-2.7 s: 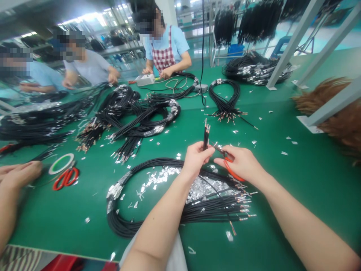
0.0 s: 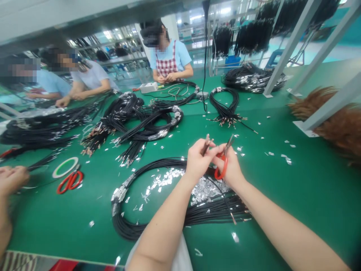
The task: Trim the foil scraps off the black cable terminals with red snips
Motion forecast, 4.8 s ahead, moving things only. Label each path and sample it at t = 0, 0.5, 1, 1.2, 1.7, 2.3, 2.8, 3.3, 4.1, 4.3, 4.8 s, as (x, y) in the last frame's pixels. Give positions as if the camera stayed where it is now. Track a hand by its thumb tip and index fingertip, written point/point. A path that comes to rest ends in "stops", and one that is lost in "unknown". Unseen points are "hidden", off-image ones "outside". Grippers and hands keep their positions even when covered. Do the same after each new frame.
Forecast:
red-handled snips: (224, 159) (226, 159) (234, 171) (235, 171) (236, 169) (243, 165) (234, 156) (235, 156) (229, 162) (229, 162) (238, 162)
small bunch of black cables: (204, 150) (209, 150) (201, 145) (201, 145) (204, 146) (210, 149) (214, 153) (210, 149) (205, 146) stops
left hand: (217, 147)/(215, 148) (215, 149)/(214, 155) (212, 150)/(211, 154) (212, 151)/(212, 155) (213, 153)/(214, 156) (219, 154)/(217, 155) (223, 156)/(222, 154) (220, 152)/(218, 157) (216, 148)/(213, 148) stops
right hand: (209, 154)/(220, 151) (212, 153)/(222, 151) (220, 168)/(221, 173) (220, 167)/(220, 175) (222, 166)/(222, 174) (231, 160)/(229, 162) (222, 148)/(228, 146) (221, 148)/(231, 146) (215, 158)/(221, 155) (215, 158)/(221, 156) (225, 155)/(225, 152)

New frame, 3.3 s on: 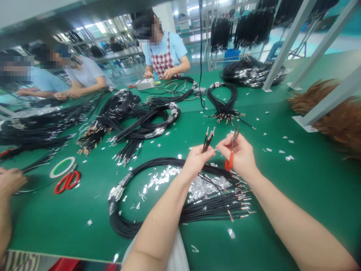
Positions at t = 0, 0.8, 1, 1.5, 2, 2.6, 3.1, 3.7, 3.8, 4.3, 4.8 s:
red-handled snips: (231, 153) (226, 159) (226, 159) (235, 159) (227, 160) (235, 173) (233, 169) (219, 152) (218, 153) (230, 149) (228, 150)
small bunch of black cables: (206, 146) (201, 143) (202, 143) (201, 143) (210, 155) (212, 161) (212, 156) (192, 143) (191, 143) (197, 142) (209, 151)
left hand: (217, 149)/(214, 155) (212, 145)/(210, 145) (212, 145)/(209, 145) (212, 146)/(209, 147) (214, 162)/(215, 162) (220, 172)/(219, 171) (215, 155)/(212, 159) (204, 141)/(204, 142) (204, 140)/(204, 142) (205, 141)/(205, 143) (214, 152)/(215, 148)
right hand: (217, 145)/(227, 144) (212, 155)/(218, 153) (212, 156)/(218, 153) (222, 152)/(222, 150) (220, 162)/(218, 163) (226, 171)/(229, 172) (222, 164)/(230, 160) (205, 149)/(215, 147) (206, 149)/(217, 147) (222, 147)/(225, 146) (219, 146)/(226, 146)

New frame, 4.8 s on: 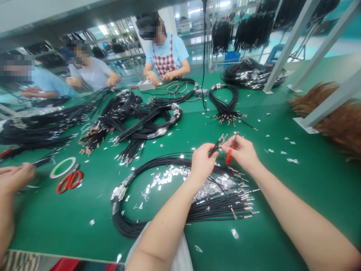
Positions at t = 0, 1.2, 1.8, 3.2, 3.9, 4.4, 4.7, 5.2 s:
red-handled snips: (231, 151) (216, 153) (216, 151) (227, 167) (250, 152) (248, 151) (245, 151) (240, 161)
small bunch of black cables: (212, 151) (199, 144) (203, 145) (194, 143) (218, 157) (212, 157) (211, 156) (207, 153)
left hand: (216, 152)/(217, 149) (215, 148)/(209, 148) (208, 146)/(209, 150) (208, 142)/(205, 147) (225, 157)/(227, 158) (228, 155)/(224, 161) (229, 155)/(224, 161) (221, 149)/(216, 152)
right hand: (222, 147)/(229, 147) (208, 151)/(217, 145) (212, 150)/(214, 146) (217, 153)/(213, 167) (234, 146)/(239, 142) (232, 149)/(239, 146) (230, 150)/(236, 146) (225, 161)/(234, 157)

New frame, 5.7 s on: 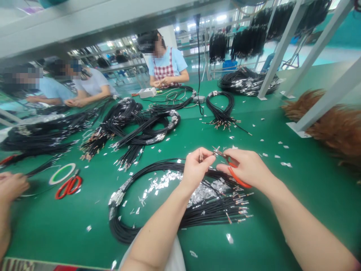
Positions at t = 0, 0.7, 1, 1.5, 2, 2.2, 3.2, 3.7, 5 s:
red-handled snips: (232, 166) (237, 167) (241, 181) (237, 176) (247, 189) (249, 188) (240, 202) (238, 200) (242, 171)
small bunch of black cables: (203, 159) (218, 170) (220, 175) (220, 176) (222, 179) (221, 178) (224, 179) (224, 181) (213, 172)
left hand: (215, 156)/(212, 159) (222, 174)/(221, 176) (227, 179)/(223, 181) (222, 181)/(221, 182) (230, 185)/(224, 185) (227, 184)/(223, 186) (233, 190)/(223, 187) (228, 192)/(222, 189) (224, 170)/(220, 174)
right hand: (218, 165)/(224, 160) (231, 172)/(231, 177) (240, 176)/(236, 181) (230, 182)/(230, 185) (241, 183)/(241, 188) (240, 182)/(238, 183) (239, 193)/(238, 198) (239, 196)/(238, 201) (227, 167)/(237, 164)

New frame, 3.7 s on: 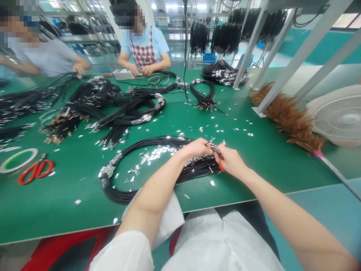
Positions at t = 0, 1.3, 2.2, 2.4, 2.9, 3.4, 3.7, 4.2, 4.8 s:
red-handled snips: (219, 158) (222, 137) (211, 132) (214, 126) (209, 132) (213, 128) stops
small bunch of black cables: (209, 146) (200, 140) (191, 136) (192, 135) (193, 137) stops
left hand: (211, 153)/(207, 152) (208, 138)/(205, 142) (200, 127)/(198, 132) (201, 128)/(198, 131) (202, 131)/(198, 135) (204, 130)/(202, 135) stops
right hand: (219, 156)/(219, 158) (211, 135)/(218, 133) (202, 130)/(206, 129) (205, 126)/(209, 124) (205, 131)/(206, 125) (204, 127)/(210, 125) (204, 128)/(209, 126) (205, 130)/(209, 129) (205, 128)/(212, 127)

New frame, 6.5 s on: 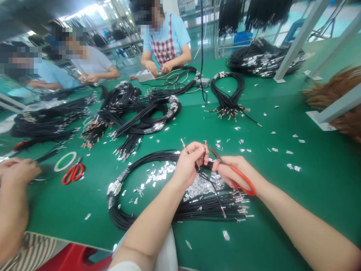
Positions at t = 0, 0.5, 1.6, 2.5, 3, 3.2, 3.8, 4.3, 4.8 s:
red-handled snips: (232, 173) (230, 176) (236, 155) (231, 158) (228, 166) (228, 166) (239, 158) (237, 159) (235, 160)
small bunch of black cables: (197, 164) (198, 161) (209, 159) (208, 158) (204, 155) (206, 155) (207, 157) (210, 158) (212, 160)
left hand: (206, 146)/(205, 151) (207, 149)/(207, 153) (220, 157)/(215, 157) (220, 157)/(216, 165) (214, 152)/(212, 154) (215, 154)/(213, 156) (218, 157)/(214, 159) (220, 159)/(216, 162) (222, 162)/(219, 166)
right hand: (214, 165)/(215, 173) (215, 162)/(216, 176) (225, 152)/(226, 147) (220, 155)/(222, 154) (213, 166)/(218, 159) (213, 166)/(218, 158) (222, 154)/(226, 147) (220, 154)/(226, 149) (220, 156)/(226, 153)

